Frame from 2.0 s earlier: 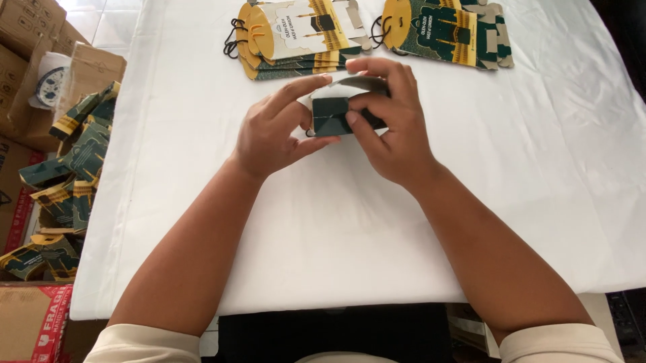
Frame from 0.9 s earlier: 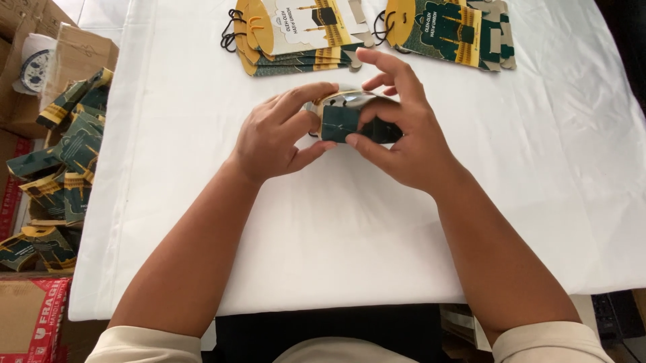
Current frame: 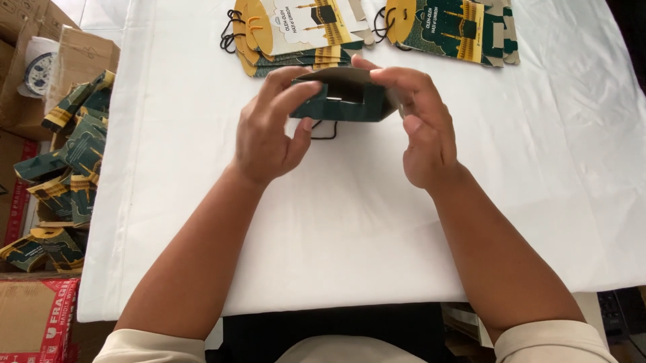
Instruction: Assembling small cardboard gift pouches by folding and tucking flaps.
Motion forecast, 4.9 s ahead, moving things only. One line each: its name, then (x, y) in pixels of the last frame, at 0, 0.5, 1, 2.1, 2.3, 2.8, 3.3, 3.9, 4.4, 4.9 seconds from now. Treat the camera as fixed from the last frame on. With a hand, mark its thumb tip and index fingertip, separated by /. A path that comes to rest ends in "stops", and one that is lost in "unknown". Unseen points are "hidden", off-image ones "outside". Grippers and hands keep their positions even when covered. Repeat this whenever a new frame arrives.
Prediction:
green and gold cardboard gift pouch: (343, 98) (335, 101) (340, 111) (339, 87) (340, 89) (334, 95) (339, 112) (351, 119) (353, 122) (339, 106)
left hand: (307, 114)/(313, 86) (326, 116)/(335, 80) (343, 124)/(349, 94) (326, 110)/(318, 78) (318, 114)/(306, 86) (304, 106)/(271, 79) (356, 156)/(326, 108) (353, 151)/(324, 125) (357, 151)/(329, 125) (359, 150)/(321, 104)
right hand: (408, 113)/(375, 81) (376, 108)/(364, 89) (364, 107)/(359, 103) (361, 112)/(371, 84) (362, 108)/(374, 79) (345, 133)/(369, 80) (354, 129)/(351, 102) (360, 118)/(379, 99) (350, 118)/(361, 107) (324, 184)/(372, 68)

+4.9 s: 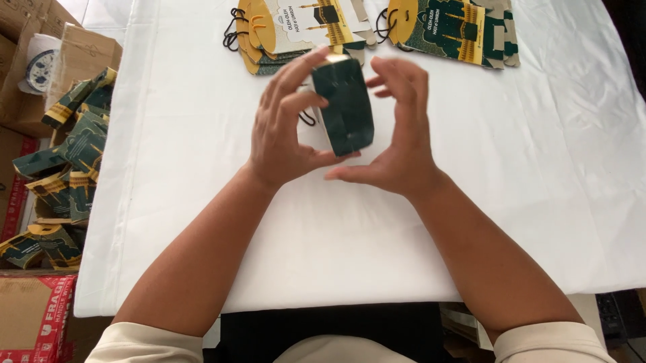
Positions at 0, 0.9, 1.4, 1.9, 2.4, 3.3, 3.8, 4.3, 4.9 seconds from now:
green and gold cardboard gift pouch: (342, 103) (349, 118) (344, 97) (351, 45) (364, 76) (345, 103) (348, 106) (339, 102) (336, 107)
left hand: (361, 147)/(324, 101) (334, 155)/(328, 100) (331, 116)/(321, 74) (342, 105)/(299, 64) (337, 115)/(309, 53) (353, 145)/(325, 78) (352, 146)/(324, 75) (357, 144)/(307, 60) (317, 111)/(321, 85)
right hand: (327, 180)/(377, 65) (355, 140)/(372, 104) (364, 114)/(393, 51) (370, 90)/(362, 78) (389, 88)/(406, 45) (369, 125)/(362, 131) (454, 91)/(444, 86) (369, 114)/(377, 86) (356, 118)/(350, 84)

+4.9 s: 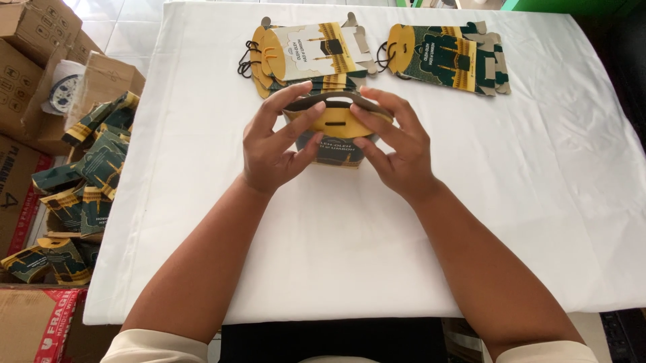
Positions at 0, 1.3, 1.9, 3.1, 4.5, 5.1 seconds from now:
green and gold cardboard gift pouch: (338, 128) (340, 128) (339, 134) (340, 138) outside (21, 216)
left hand: (321, 131)/(325, 109) (328, 129)/(310, 87) (329, 123)/(315, 120) (336, 133)/(338, 127) outside (64, 107)/(50, 97)
right hand: (356, 138)/(351, 108) (367, 128)/(393, 71) (372, 122)/(379, 115) (353, 136)/(353, 112) (329, 173)/(337, 104) (330, 167)/(336, 113)

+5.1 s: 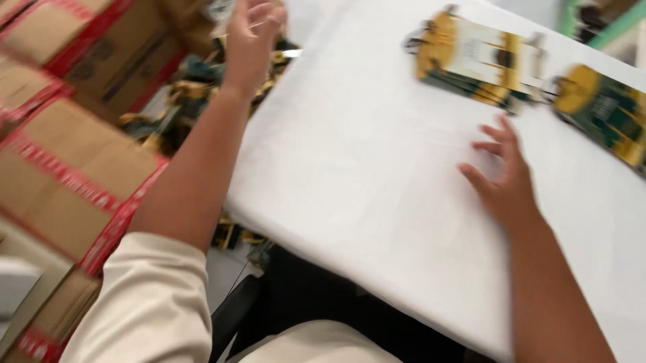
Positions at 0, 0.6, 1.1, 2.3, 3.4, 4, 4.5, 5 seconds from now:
green and gold cardboard gift pouch: (235, 75) (240, 131) stops
green and gold cardboard gift pouch: (606, 113) (606, 113) outside (566, 104) (567, 113) (554, 96) (552, 114) (535, 121)
left hand: (279, 12)/outside (473, 144)/(474, 126) (472, 140)/(471, 124) (479, 95)/(496, 91) (518, 124)/(542, 90) (514, 146)/(501, 54) (510, 143)/(525, 94) (504, 131)/(520, 114)
right hand: (462, 166)/(497, 119) (565, 142)/(576, 134) outside (575, 130)/(592, 117) (515, 148)/(536, 146) (544, 130)/(607, 99) (564, 132)/(585, 103) (553, 135)/(540, 123)

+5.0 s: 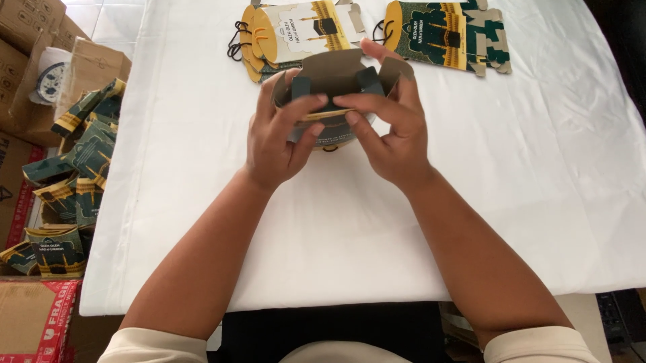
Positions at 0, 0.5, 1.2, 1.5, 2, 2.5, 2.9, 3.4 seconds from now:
green and gold cardboard gift pouch: (333, 101) (333, 100) (325, 100) (333, 93) (339, 97) (338, 93) stops
left hand: (316, 120)/(321, 99) (295, 107)/(308, 97) (301, 84)/(308, 73) (328, 129)/(344, 107) (325, 133)/(333, 110) (318, 129)/(323, 118) stops
right hand: (352, 107)/(337, 102) (366, 99)/(355, 85) (346, 119)/(396, 79) (331, 135)/(357, 101) (354, 121)/(357, 103) (350, 118)/(352, 107) (340, 126)/(334, 114) (339, 125)/(340, 113)

